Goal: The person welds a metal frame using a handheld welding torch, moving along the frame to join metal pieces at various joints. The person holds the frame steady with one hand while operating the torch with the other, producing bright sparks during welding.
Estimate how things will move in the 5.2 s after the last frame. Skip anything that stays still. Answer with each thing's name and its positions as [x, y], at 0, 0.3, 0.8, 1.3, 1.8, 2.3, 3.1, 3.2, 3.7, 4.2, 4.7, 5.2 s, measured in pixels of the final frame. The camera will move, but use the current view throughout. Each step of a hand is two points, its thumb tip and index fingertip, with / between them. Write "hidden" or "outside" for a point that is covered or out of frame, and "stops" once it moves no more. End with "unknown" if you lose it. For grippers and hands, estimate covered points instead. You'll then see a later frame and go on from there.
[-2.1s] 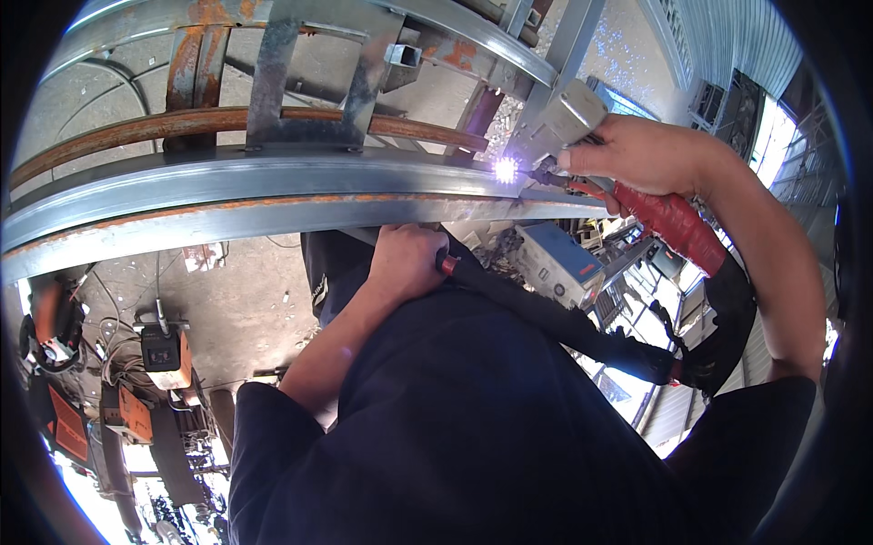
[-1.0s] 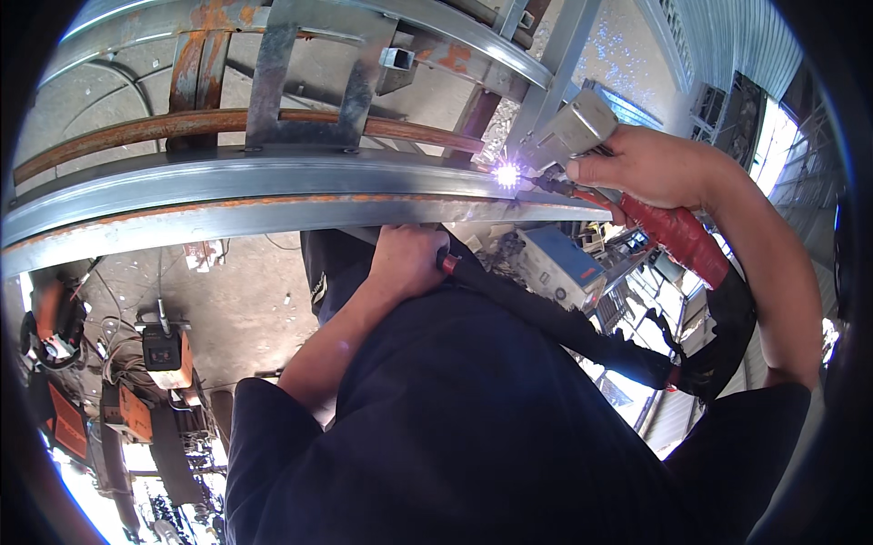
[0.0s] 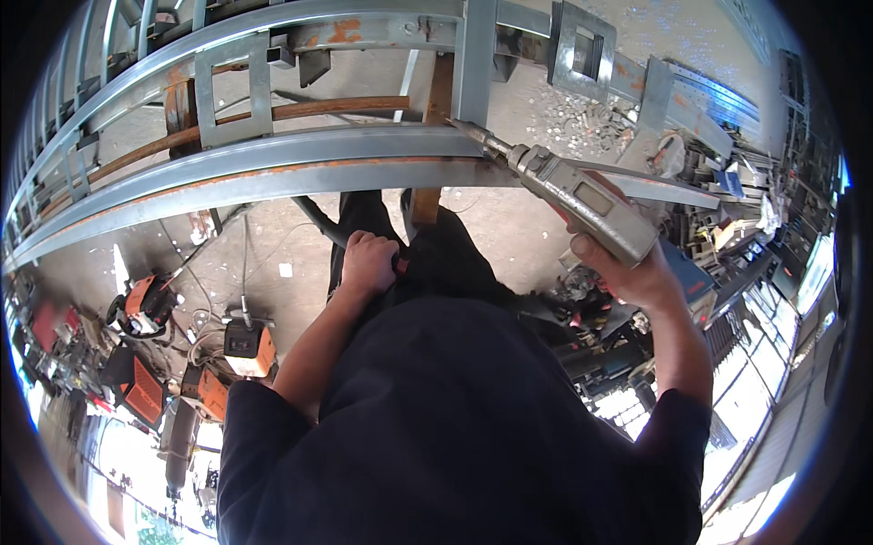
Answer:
gray handheld welding torch: [584, 202] [577, 213] [576, 206] [577, 202] [580, 203] [583, 208] [584, 214] [583, 214] [585, 218] [587, 222] [588, 229] [588, 234]
black sleeved torch cable: [416, 266] [399, 280] stops
right hand: [569, 244]/[579, 173] [564, 247]/[571, 193] [558, 237]/[566, 182] [561, 233]/[560, 191] [563, 234]/[564, 192] [565, 238]/[564, 204] [567, 244]/[568, 205] [566, 245]/[569, 202] [568, 249]/[569, 207] [570, 253]/[569, 215] [572, 257]/[570, 219] [566, 264]/[574, 218]

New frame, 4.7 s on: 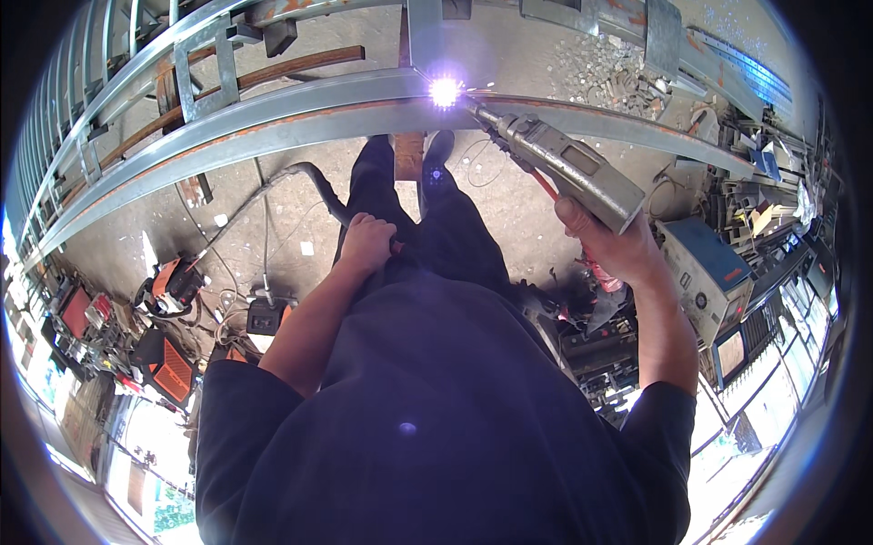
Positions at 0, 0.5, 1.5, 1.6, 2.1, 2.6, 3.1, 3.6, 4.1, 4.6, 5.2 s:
gray handheld welding torch: [580, 170] [576, 174] [511, 186] [513, 187] [521, 192] [525, 197] [532, 201] [537, 206] [547, 212] [550, 205] [550, 199]
right hand: [557, 203]/[560, 161] [548, 210]/[561, 157] [491, 218]/[520, 145] [491, 218]/[521, 144] [500, 227]/[525, 154] [503, 229]/[532, 157] [511, 232]/[538, 162] [516, 236]/[544, 167] [523, 244]/[551, 175] [526, 238]/[551, 170] [526, 233]/[551, 165]

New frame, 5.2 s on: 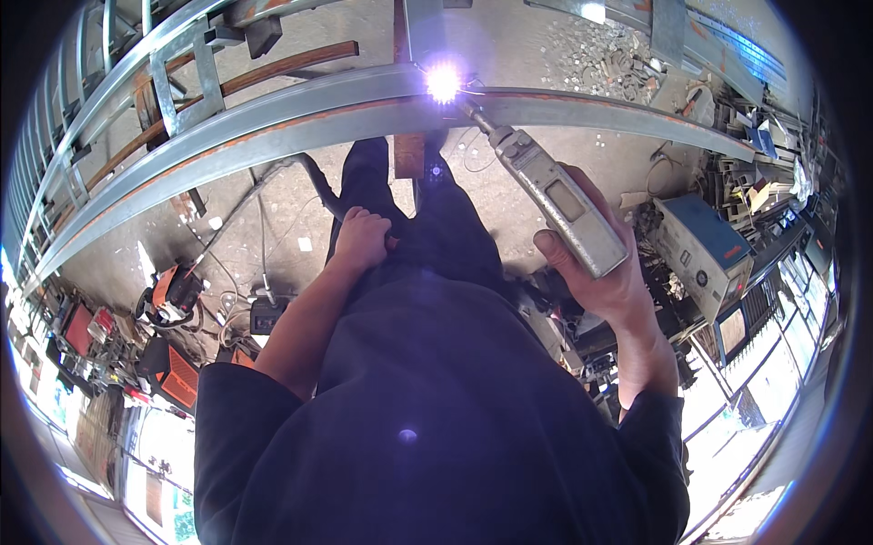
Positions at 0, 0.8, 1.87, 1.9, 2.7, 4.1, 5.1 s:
gray handheld welding torch: [563, 202] [755, 134] [549, 90] [549, 87] [514, 29] [507, 46] [509, 62]
black sleeved torch cable: [391, 243] [388, 227] [484, 149] [482, 149] [461, 145] [450, 150] [451, 152]
left hand: [393, 241]/[382, 236] [377, 224]/[376, 208] outside outside outside outside outside
right hand: [540, 237]/[563, 165] [744, 174]/[706, 141] [509, 115]/[544, 70] [508, 110]/[543, 64] [475, 38]/[493, 22] [467, 52]/[491, 30] [467, 72]/[505, 42]

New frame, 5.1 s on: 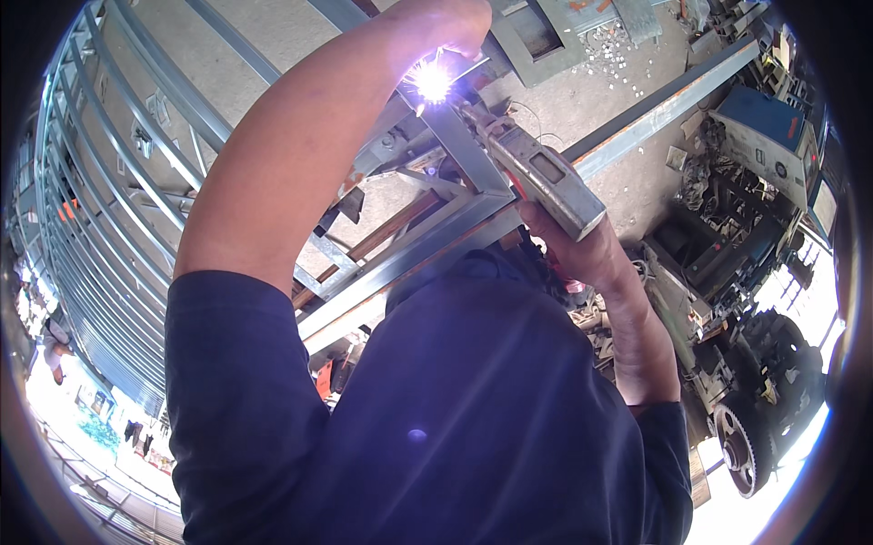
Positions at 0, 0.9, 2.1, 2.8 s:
gray handheld welding torch: [546, 177] [583, 187] hidden outside
black sleeved torch cable: [539, 266] [546, 269] [612, 243] [576, 266]
left hand: [466, 49]/[455, 44] outside [563, 268]/[553, 246] [473, 360]/[469, 357]
right hand: [524, 209]/[534, 153] [558, 225]/[557, 192] unknown

